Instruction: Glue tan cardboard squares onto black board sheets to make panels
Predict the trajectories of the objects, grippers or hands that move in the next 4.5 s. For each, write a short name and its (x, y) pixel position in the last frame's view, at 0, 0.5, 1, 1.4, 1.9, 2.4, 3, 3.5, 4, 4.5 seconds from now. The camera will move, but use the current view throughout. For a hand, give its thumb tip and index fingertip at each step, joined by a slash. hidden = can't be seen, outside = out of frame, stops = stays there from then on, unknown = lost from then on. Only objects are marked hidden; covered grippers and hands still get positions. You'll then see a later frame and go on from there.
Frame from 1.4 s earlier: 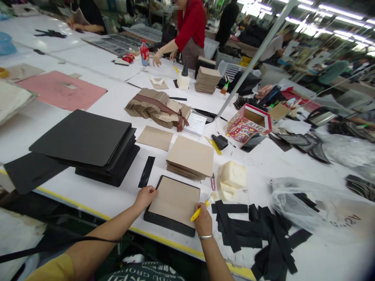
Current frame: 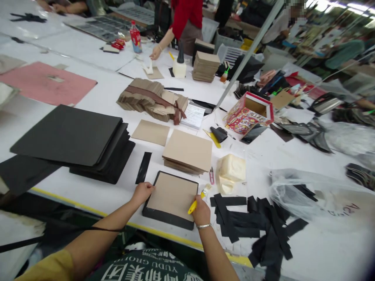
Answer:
yellow-handled glue brush: (196, 204) (194, 203) (191, 206) (248, 206) (241, 198) (251, 203) (173, 181) (193, 187) (225, 219) (224, 216)
left hand: (154, 187)/(153, 191) (153, 188)/(151, 191) (159, 194)/(168, 193) (181, 212)/(187, 201) (184, 217)/(190, 203) (180, 215)/(185, 199) (169, 214)/(174, 200) (168, 213)/(175, 201) stops
right hand: (196, 205)/(194, 200) (194, 204)/(193, 201) (193, 206)/(195, 200) (247, 201)/(239, 198) (236, 194)/(232, 194) (242, 196)/(239, 197) (167, 177)/(167, 180) (188, 183)/(188, 185) (222, 214)/(221, 206) (225, 215)/(223, 211)

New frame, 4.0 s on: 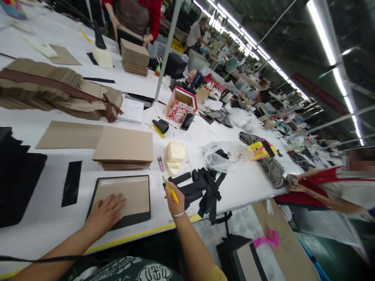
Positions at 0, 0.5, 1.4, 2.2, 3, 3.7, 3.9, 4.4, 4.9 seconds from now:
yellow-handled glue brush: (172, 192) (176, 191) (159, 205) (150, 182) (149, 178) (151, 177) (156, 181) (124, 186) (128, 203)
black board sheet: outside outside outside outside outside outside outside outside (37, 192)
black fabric strip: (179, 180) (178, 181) (147, 201) (126, 183) (125, 181) (127, 180) stops
left hand: (118, 213)/(126, 201) (119, 214)/(127, 201) (139, 199)/(139, 189) (104, 182)/(101, 188) (105, 178)/(100, 185) (103, 178)/(97, 185) (65, 190)/(67, 191) unknown
right hand: (169, 190)/(168, 184) (176, 190)/(174, 188) (154, 202)/(153, 198) (144, 181)/(148, 177) (146, 177)/(149, 174) (146, 176)/(151, 173) (149, 179)/(154, 176) (112, 186)/(117, 180) (114, 204)/(121, 195)

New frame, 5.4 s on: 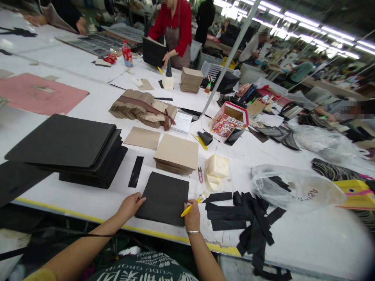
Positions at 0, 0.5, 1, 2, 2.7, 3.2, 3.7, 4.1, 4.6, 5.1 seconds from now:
yellow-handled glue brush: (190, 208) (190, 152) (179, 131) (213, 179) (234, 161) (204, 190) (202, 205) (194, 199) (191, 196) (192, 196)
tan cardboard square: (177, 151) (177, 151) (177, 151) (177, 151) (174, 151) (166, 169) (167, 199) (165, 195) stops
black board sheet: (164, 198) (166, 215) stops
left hand: (145, 198)/(139, 204) (180, 181)/(187, 169) (184, 178)/(186, 161) (181, 164)/(183, 162) (172, 163)/(175, 165) (159, 184)/(158, 173) (140, 191)/(142, 194) (146, 191)/(144, 197) stops
right hand: (186, 203)/(188, 202) (183, 149)/(181, 150) (173, 132)/(173, 135) (206, 177)/(203, 174) (229, 154)/(226, 152) (195, 183)/(200, 184) (194, 204)/(198, 203) (188, 195)/(192, 196) (187, 192)/(190, 194) (189, 193)/(191, 193)

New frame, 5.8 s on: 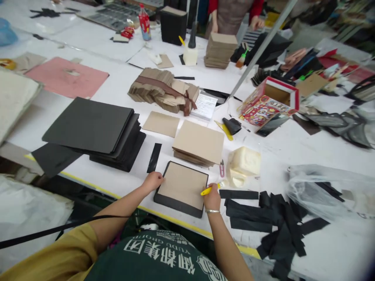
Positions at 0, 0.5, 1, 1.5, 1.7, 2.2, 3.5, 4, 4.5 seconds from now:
yellow-handled glue brush: (209, 190) (208, 190) (253, 205) (255, 192) (244, 200) (197, 179) (227, 206) (225, 206) (232, 216)
black fabric strip: hidden hidden hidden hidden hidden hidden (240, 198) (232, 198) (219, 207)
left hand: (165, 179)/(162, 183) (164, 180)/(160, 181) (194, 205)/(199, 192) (194, 205)/(199, 191) (194, 205)/(198, 188) (178, 201)/(185, 187) (196, 218)/(204, 212) (196, 219)/(204, 211) (202, 210)/(207, 191)
right hand: (205, 188)/(209, 186) (206, 190)/(209, 187) (250, 195)/(246, 192) (249, 187)/(245, 186) (241, 195)/(239, 190) (193, 173)/(191, 174) (225, 203)/(225, 201) (224, 204)/(223, 202) (224, 210)/(227, 207)

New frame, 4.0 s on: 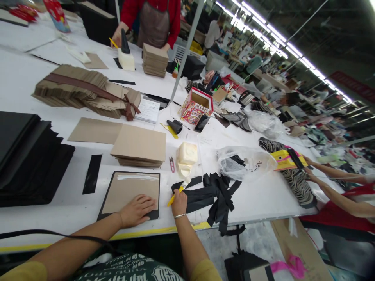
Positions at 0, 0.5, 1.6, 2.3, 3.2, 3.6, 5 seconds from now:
yellow-handled glue brush: (176, 194) (178, 199) (160, 177) (160, 176) (163, 176) (151, 185) (126, 198)
black board sheet: (11, 140) (11, 140) (11, 140) (11, 140) (11, 140) (11, 140) outside
black fabric strip: (182, 185) (168, 196) (136, 176) (136, 175) (139, 175) (135, 175) (135, 175)
left hand: (150, 218)/(157, 207) (153, 206)/(156, 186) (117, 173)/(113, 180) (117, 172)/(113, 179) (118, 172)/(117, 166) (133, 192)/(134, 176) outside
right hand: (175, 193)/(175, 192) (171, 197)/(173, 194) (155, 175)/(158, 173) (156, 175)/(158, 172) (158, 175)/(161, 171) (153, 186)/(148, 180) (112, 199)/(120, 190)

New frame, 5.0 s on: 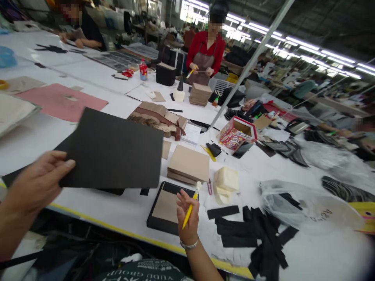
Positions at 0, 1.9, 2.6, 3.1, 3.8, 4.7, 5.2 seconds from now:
yellow-handled glue brush: (190, 210) (212, 150) (216, 198) (231, 183) (234, 204) (254, 190) (241, 212)
tan cardboard square: (189, 162) (189, 162) (189, 162) (189, 162) (187, 167) (186, 158) (187, 153)
black board sheet: (114, 151) (174, 210) stops
left hand: (72, 160)/(69, 153) (199, 189)/(201, 175) (195, 177)/(197, 173) (195, 179)/(195, 175) (184, 180)/(192, 173) (187, 170)/(191, 163) (191, 163)/(191, 164)
right hand: (180, 207)/(184, 201) (209, 147)/(208, 151) (213, 196)/(209, 190) (227, 177)/(224, 186) (230, 197)/(226, 194) (250, 181)/(244, 174) (235, 199)/(229, 194)

